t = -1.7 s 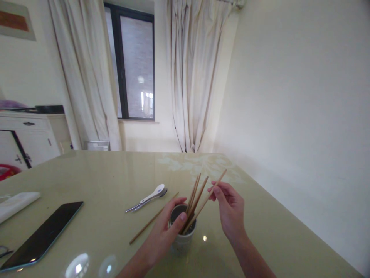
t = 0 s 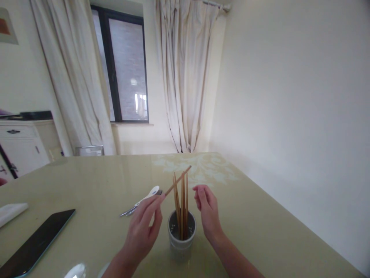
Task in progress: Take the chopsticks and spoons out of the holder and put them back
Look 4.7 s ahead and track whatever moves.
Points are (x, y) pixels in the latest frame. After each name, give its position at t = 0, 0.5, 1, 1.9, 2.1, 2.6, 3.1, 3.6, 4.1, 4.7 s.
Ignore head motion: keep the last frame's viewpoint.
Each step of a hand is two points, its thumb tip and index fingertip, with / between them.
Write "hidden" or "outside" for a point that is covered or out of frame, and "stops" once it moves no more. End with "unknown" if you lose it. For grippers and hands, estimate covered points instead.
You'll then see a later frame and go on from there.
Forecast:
white ceramic soup spoon: (151, 194) (151, 194) (151, 194) (149, 195) (146, 193) (156, 188) (187, 203) (192, 199) (185, 212) (186, 225)
single wooden chopstick: (168, 192) (212, 189) (198, 206) (192, 203) (190, 204) (187, 203) hidden hidden hidden hidden
left hand: (159, 210)/(164, 197) (150, 199)/(155, 192) (143, 201)/(144, 198) (140, 197)/(143, 198) (138, 194)/(142, 193) (143, 198)/(148, 192) (166, 236)/(178, 223) (144, 201)/(146, 198) (142, 203)/(144, 204) (144, 201)/(145, 204)
right hand: (199, 187)/(192, 191) (222, 186)/(216, 189) (203, 187)/(197, 192) (194, 191)/(189, 182) (192, 192)/(188, 185) (190, 192)/(193, 189) (196, 197)/(190, 204) (201, 190)/(194, 190) (189, 201)/(185, 199) (188, 207)/(183, 206)

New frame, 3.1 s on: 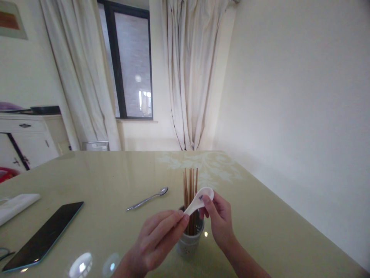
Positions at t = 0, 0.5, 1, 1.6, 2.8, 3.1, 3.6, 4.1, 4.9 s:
white ceramic soup spoon: (198, 201) (201, 197) (194, 210) (194, 222) stops
metal spoon with a large oval bowl: (149, 199) (149, 199) (149, 199) (155, 195) (199, 199) (202, 198) (226, 171) stops
slender metal spoon with a small bowl: (146, 201) (146, 201) (146, 201) (146, 201) (146, 201) (146, 201) (157, 185) (206, 206) (191, 206)
left hand: (174, 233)/(186, 220) (150, 196)/(151, 194) (147, 198)/(149, 200) (149, 196)/(150, 200) (174, 210)/(182, 205) (155, 193)/(156, 189) (151, 190)/(153, 190) (177, 219)/(185, 212) (177, 216)/(181, 220)
right hand: (204, 195)/(197, 202) (209, 188)/(202, 188) (197, 199)/(192, 196) (195, 204)/(190, 203) (211, 188)/(207, 191) (213, 186)/(209, 190) (196, 198)/(193, 194) (213, 200)/(203, 204) (195, 196)/(193, 197)

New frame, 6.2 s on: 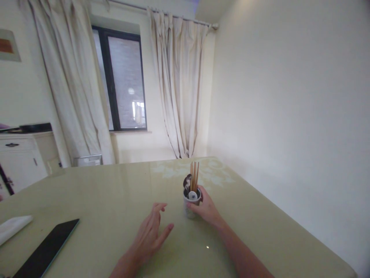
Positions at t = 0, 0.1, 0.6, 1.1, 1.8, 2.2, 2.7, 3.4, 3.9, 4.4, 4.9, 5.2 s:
gray cylindrical utensil holder: (193, 204) (202, 197) (217, 191) (217, 191) (217, 191) (217, 191) (217, 190) (181, 215) (176, 226) (178, 237) stops
slender metal spoon with a small bowl: (190, 185) (190, 185) (190, 185) (190, 185) (190, 185) (190, 185) (190, 185) (190, 185) (190, 185) (190, 185) (177, 213) (177, 215)
left hand: (169, 223)/(166, 207) (169, 223)/(167, 207) (170, 226)/(168, 209) (179, 243)/(189, 232) (183, 235)/(191, 226) (171, 222)/(179, 213) (171, 221)/(178, 215) (178, 231)/(166, 196) (175, 252)/(181, 209) (174, 268)/(185, 225) (182, 264)/(188, 227) (183, 264)/(188, 226)
right hand: (187, 204)/(192, 188) (197, 195)/(203, 182) (213, 184)/(226, 174) (158, 266)/(156, 230) (165, 245)/(163, 213) (219, 178)/(240, 176) (212, 183)/(230, 179) (178, 221)/(183, 190) (181, 236)/(175, 199) (181, 208)/(177, 215) (178, 209)/(175, 213) (178, 209)/(176, 213)

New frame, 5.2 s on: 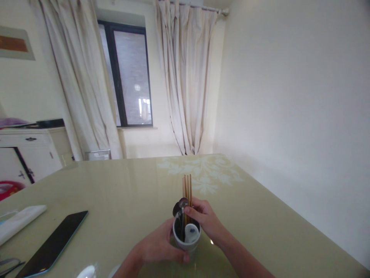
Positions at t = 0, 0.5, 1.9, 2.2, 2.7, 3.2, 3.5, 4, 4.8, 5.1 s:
slender metal spoon with a small bowl: (183, 212) (183, 213) (183, 213) (183, 214) (182, 214) (181, 212) (183, 211) (185, 212) (188, 213) (194, 214)
bunch of wooden chopsticks: (188, 198) (188, 198) (187, 206) (187, 206) (184, 193) (155, 166) (148, 182) (155, 189) (154, 196) (155, 200)
left hand: (190, 265)/(195, 225) (167, 196)/(180, 191) (194, 186)/(195, 187) (193, 186)/(195, 187) (188, 173)/(189, 178) (147, 143)/(151, 144) (148, 162)/(149, 163) (161, 191)/(160, 190) (154, 207)/(154, 206) (151, 208)/(152, 201)
right hand: (184, 208)/(182, 211) (184, 208)/(181, 212) (184, 212)/(184, 220) (183, 215)/(184, 222) (183, 219)/(183, 220) (183, 219)/(179, 214) (183, 218)/(180, 214) (184, 218)/(181, 214) (184, 216)/(185, 219) (186, 208)/(192, 216)

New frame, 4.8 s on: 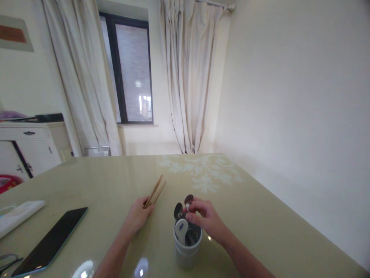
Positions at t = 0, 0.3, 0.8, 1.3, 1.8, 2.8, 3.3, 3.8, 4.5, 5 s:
metal spoon with a large oval bowl: (179, 215) (179, 215) (179, 215) (179, 215) (179, 215) (179, 215) (179, 215) (185, 210) (196, 219) (196, 219)
slender metal spoon with a small bowl: (188, 212) (194, 212) (193, 211) (193, 212) (193, 212) (194, 212) (193, 214) (199, 208) (189, 194) (159, 185)
bunch of wooden chopsticks: (154, 193) (155, 197) (155, 196) (159, 197) (161, 197) (161, 199) (164, 199) (163, 204) stops
left hand: (155, 204)/(154, 203) (152, 206)/(153, 198) (157, 204)/(153, 193) (162, 205)/(157, 193) (160, 205)/(163, 194) (155, 195)/(153, 193) (160, 205)/(162, 198) (177, 202)/(187, 206) (175, 196)/(177, 193) (153, 193)/(155, 196)
right hand: (186, 215)/(186, 217) (188, 207)/(194, 215) (188, 207)/(192, 216) (187, 208)/(190, 217) (187, 209)/(189, 216) (187, 209)/(189, 214) (194, 202)/(191, 207) (202, 192)/(200, 198) (205, 187)/(206, 188) (198, 191)/(193, 187)

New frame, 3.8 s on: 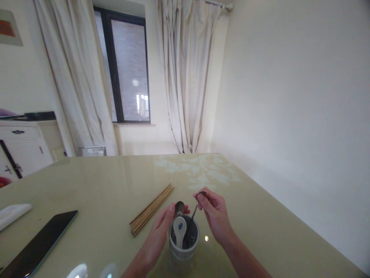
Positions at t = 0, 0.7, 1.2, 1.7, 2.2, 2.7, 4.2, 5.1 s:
white ceramic soup spoon: (180, 230) (180, 230) (180, 230) (180, 230) (180, 230) (180, 230) (188, 225) (177, 203)
metal spoon with a large oval bowl: (180, 213) (191, 221) (191, 221) (192, 221) (203, 211) (178, 202) (150, 199) (149, 199)
slender metal spoon with a small bowl: (195, 211) (185, 196) (154, 187) (143, 195) (147, 200) (157, 193) stops
left hand: (172, 205)/(183, 208) (170, 198)/(173, 195) (147, 195)/(150, 197) (134, 199)/(137, 201) (137, 202)/(140, 204) (155, 197)/(159, 196) (141, 195)/(144, 191) (165, 208)/(175, 204)
right hand: (198, 194)/(196, 200) (201, 188)/(202, 189) (194, 193)/(189, 189) (195, 203)/(186, 207) (214, 184)/(210, 191) (190, 195)/(189, 194) (191, 205)/(187, 206) (185, 199)/(185, 200)

